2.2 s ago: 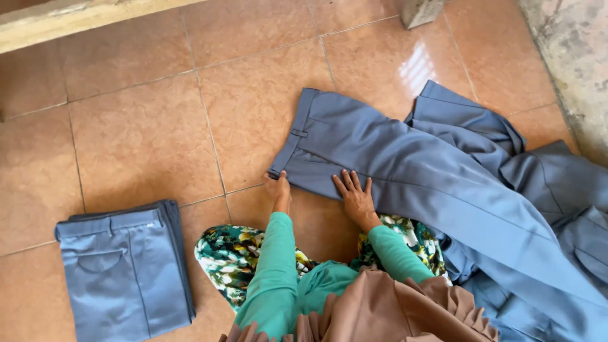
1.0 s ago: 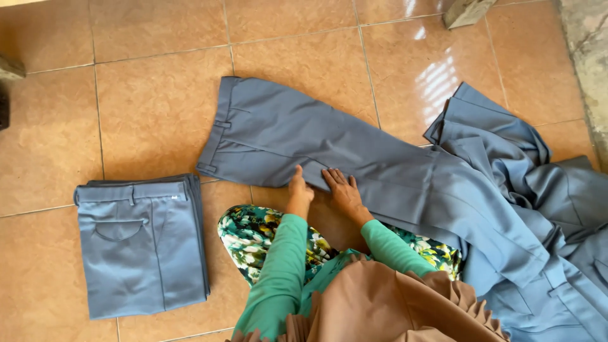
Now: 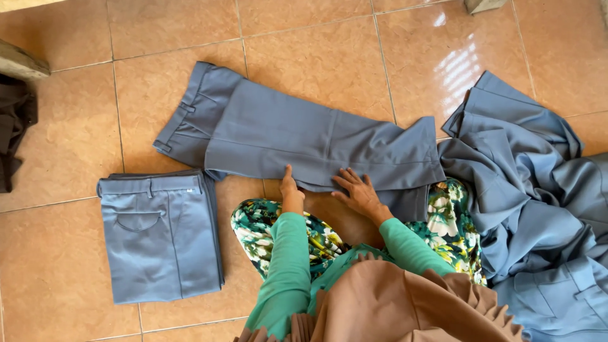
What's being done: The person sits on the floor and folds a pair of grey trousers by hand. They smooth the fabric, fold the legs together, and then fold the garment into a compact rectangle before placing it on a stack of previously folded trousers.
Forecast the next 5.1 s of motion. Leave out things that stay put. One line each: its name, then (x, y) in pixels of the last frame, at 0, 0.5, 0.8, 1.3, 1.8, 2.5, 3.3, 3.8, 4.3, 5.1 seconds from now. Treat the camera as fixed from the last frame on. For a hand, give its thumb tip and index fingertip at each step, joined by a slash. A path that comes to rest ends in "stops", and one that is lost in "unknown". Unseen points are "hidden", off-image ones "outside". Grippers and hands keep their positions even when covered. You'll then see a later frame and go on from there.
grey-blue trousers: (304, 141) (302, 144) (301, 146) (290, 139) (297, 102) (283, 134) (283, 134) (282, 135) (336, 150) (293, 138)
left hand: (289, 160)/(286, 180) (295, 169)/(285, 183) (292, 164)/(286, 180) (277, 153)/(272, 160) (219, 102)/(217, 103) (297, 168)/(292, 153) (281, 169)/(276, 157) (282, 173)/(278, 159) (374, 215)/(374, 185) (321, 178)/(324, 175)
right hand: (331, 194)/(333, 178) (337, 188)/(335, 180) (337, 187)/(341, 191) (345, 195)/(339, 182) (386, 126)/(378, 124) (378, 153)/(386, 146) (381, 163)/(386, 163) (368, 167)/(380, 161) (469, 154)/(475, 139) (393, 166)/(403, 157)

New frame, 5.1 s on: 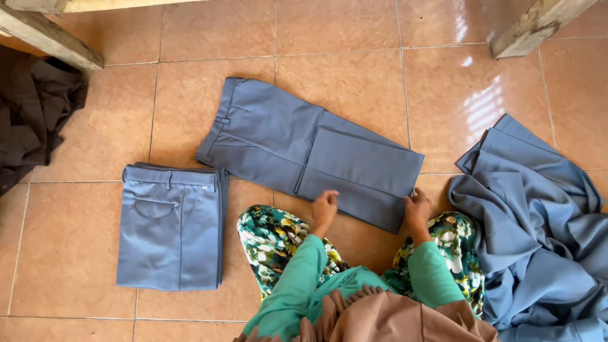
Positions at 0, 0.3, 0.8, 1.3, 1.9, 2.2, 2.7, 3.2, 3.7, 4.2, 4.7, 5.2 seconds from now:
grey-blue trousers: (312, 154) (312, 149) (379, 167) (361, 170) (372, 169) (364, 170) (363, 173) (342, 178) (316, 164) (340, 158) (342, 180) (338, 160)
left hand: (333, 196)/(336, 194) (312, 182)/(309, 165) (373, 215)/(379, 194) (389, 232)/(378, 230) (319, 179)/(312, 176) (307, 185)/(304, 185) (323, 196)/(305, 190) (316, 206)/(316, 200) (353, 148)/(344, 125) (347, 196)/(338, 206) (343, 211)/(327, 214) (293, 198)/(295, 191)
right hand: (405, 195)/(416, 187) (396, 194)/(408, 190) (458, 180)/(469, 166) (357, 197)/(367, 178) (378, 205)/(381, 180) (383, 215)/(385, 191) (389, 213)/(387, 190) (373, 229)/(368, 197) (358, 199)/(364, 193) (361, 204)/(369, 195) (378, 164)/(385, 167) (367, 128)/(372, 120)

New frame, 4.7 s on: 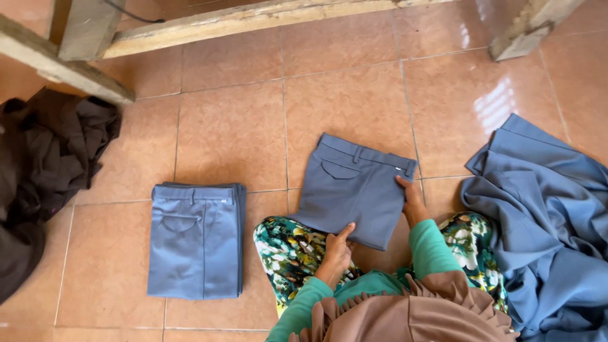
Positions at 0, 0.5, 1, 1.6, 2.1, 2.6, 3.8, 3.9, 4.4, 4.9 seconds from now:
grey-blue trousers: (354, 192) (338, 176) (173, 232) (192, 248) (197, 231) stops
left hand: (356, 220)/(342, 225) (305, 209)/(308, 203) (188, 281)/(177, 277) (207, 290)/(196, 292) (182, 255)/(151, 254) (220, 217)/(192, 208) (397, 181)/(386, 158) (423, 186)/(414, 160) (582, 281)/(594, 249) outside
right hand: (388, 173)/(395, 176) (372, 140)/(376, 132) (209, 191)/(227, 175) (223, 212)/(232, 197) (226, 201)/(220, 182) (229, 205)/(221, 185) (415, 178)/(431, 163) (438, 183)/(456, 168) (607, 291)/outside outside

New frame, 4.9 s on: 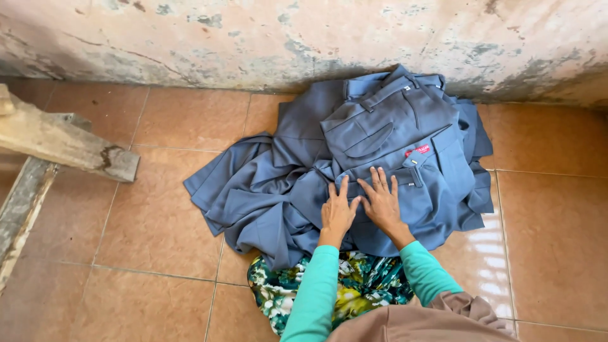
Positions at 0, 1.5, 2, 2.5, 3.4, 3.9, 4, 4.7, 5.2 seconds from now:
grey-blue trousers with red tag: (413, 199) (330, 216) (313, 235) (318, 240) (267, 253) (250, 292) (248, 294) (251, 295) (223, 341)
left hand: (358, 199)/(346, 177) (269, 193)/(262, 193) (198, 273)/(200, 264) (225, 283)/(224, 284) outside outside outside outside outside
right hand: (360, 198)/(359, 180) (327, 182)/(320, 175) (273, 239)/(261, 232) (263, 305)/(253, 296) (237, 328)/(233, 326) outside outside outside outside

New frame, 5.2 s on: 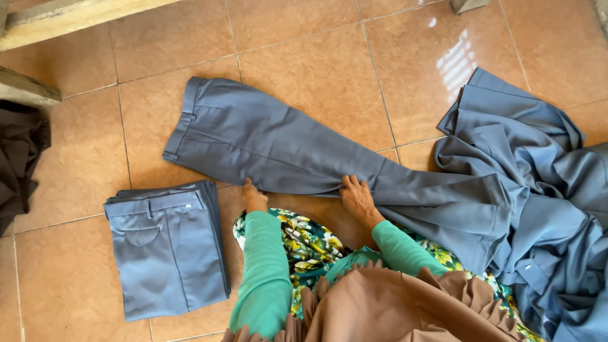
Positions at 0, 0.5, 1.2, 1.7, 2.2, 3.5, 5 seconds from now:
grey-blue trousers with red tag: (337, 166) (336, 162) (295, 104) (281, 145) (280, 146) (284, 149) (296, 140)
left hand: (248, 178)/(251, 189) (304, 166)/(311, 177) (202, 125)/(222, 113) (232, 179)/(211, 190) (271, 178)/(272, 183) (269, 180)/(247, 189) (298, 156)/(289, 153)
right hand: (344, 192)/(346, 196) (353, 195)/(356, 201) (414, 132)/(403, 121) (385, 169)/(379, 160) (369, 129)/(388, 115) (379, 162)/(398, 155) (367, 152)/(372, 140)

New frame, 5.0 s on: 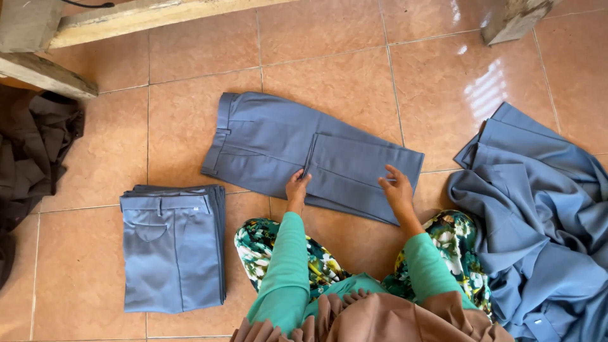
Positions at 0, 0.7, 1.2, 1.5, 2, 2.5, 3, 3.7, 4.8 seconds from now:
grey-blue trousers with red tag: (312, 157) (348, 161) (351, 174) (351, 174) (343, 171) (343, 171) (343, 171) (343, 175) (357, 172)
left hand: (311, 173)/(303, 168) (354, 195)/(350, 180) (297, 176)/(314, 176) (308, 190)/(300, 185) (334, 195)/(331, 178) (318, 187)/(313, 170) (319, 187)/(314, 170) (308, 195)/(285, 181) (340, 175)/(338, 171)
right hand: (379, 179)/(387, 168) (426, 173)/(440, 154) (328, 194)/(333, 166) (349, 203)/(350, 192) (354, 195)/(357, 177) (335, 177)/(339, 159) (363, 155)/(374, 138) (362, 219)/(369, 192) (383, 211)/(396, 200)

